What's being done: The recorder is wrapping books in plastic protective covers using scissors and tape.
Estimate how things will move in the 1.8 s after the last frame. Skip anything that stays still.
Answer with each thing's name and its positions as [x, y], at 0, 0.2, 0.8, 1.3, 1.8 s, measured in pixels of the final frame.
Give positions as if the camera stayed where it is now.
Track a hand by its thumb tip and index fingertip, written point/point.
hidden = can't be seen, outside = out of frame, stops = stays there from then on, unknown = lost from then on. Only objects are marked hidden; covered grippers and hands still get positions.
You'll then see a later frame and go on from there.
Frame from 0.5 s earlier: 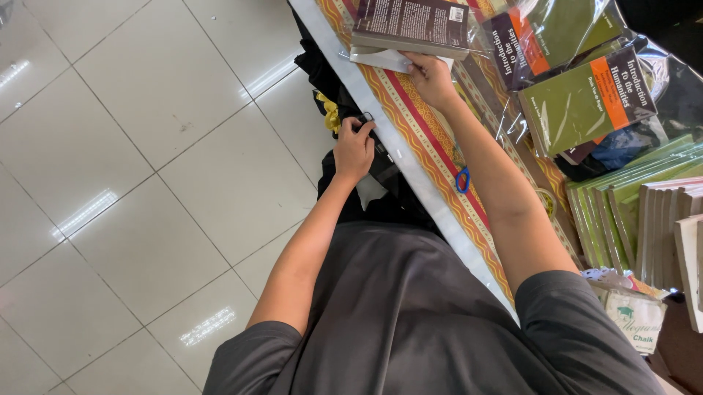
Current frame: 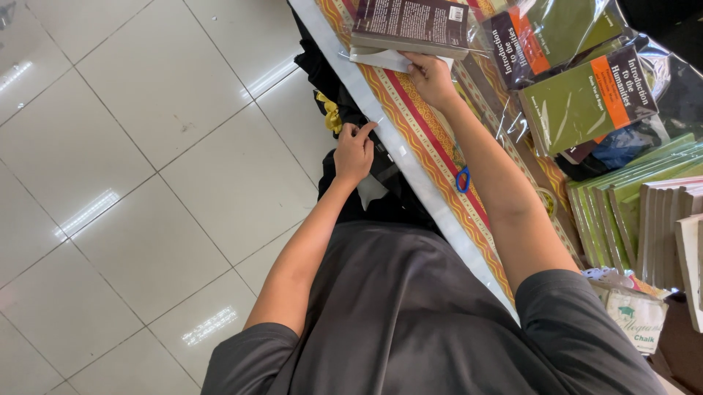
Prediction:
small piece of clear tape: [376, 121] [375, 121] [372, 117] [367, 111] [392, 71]
left hand: [369, 141]/[375, 125] [370, 141]/[376, 123] [375, 141]/[373, 115] [368, 129]/[369, 111] [388, 88]/[395, 72]

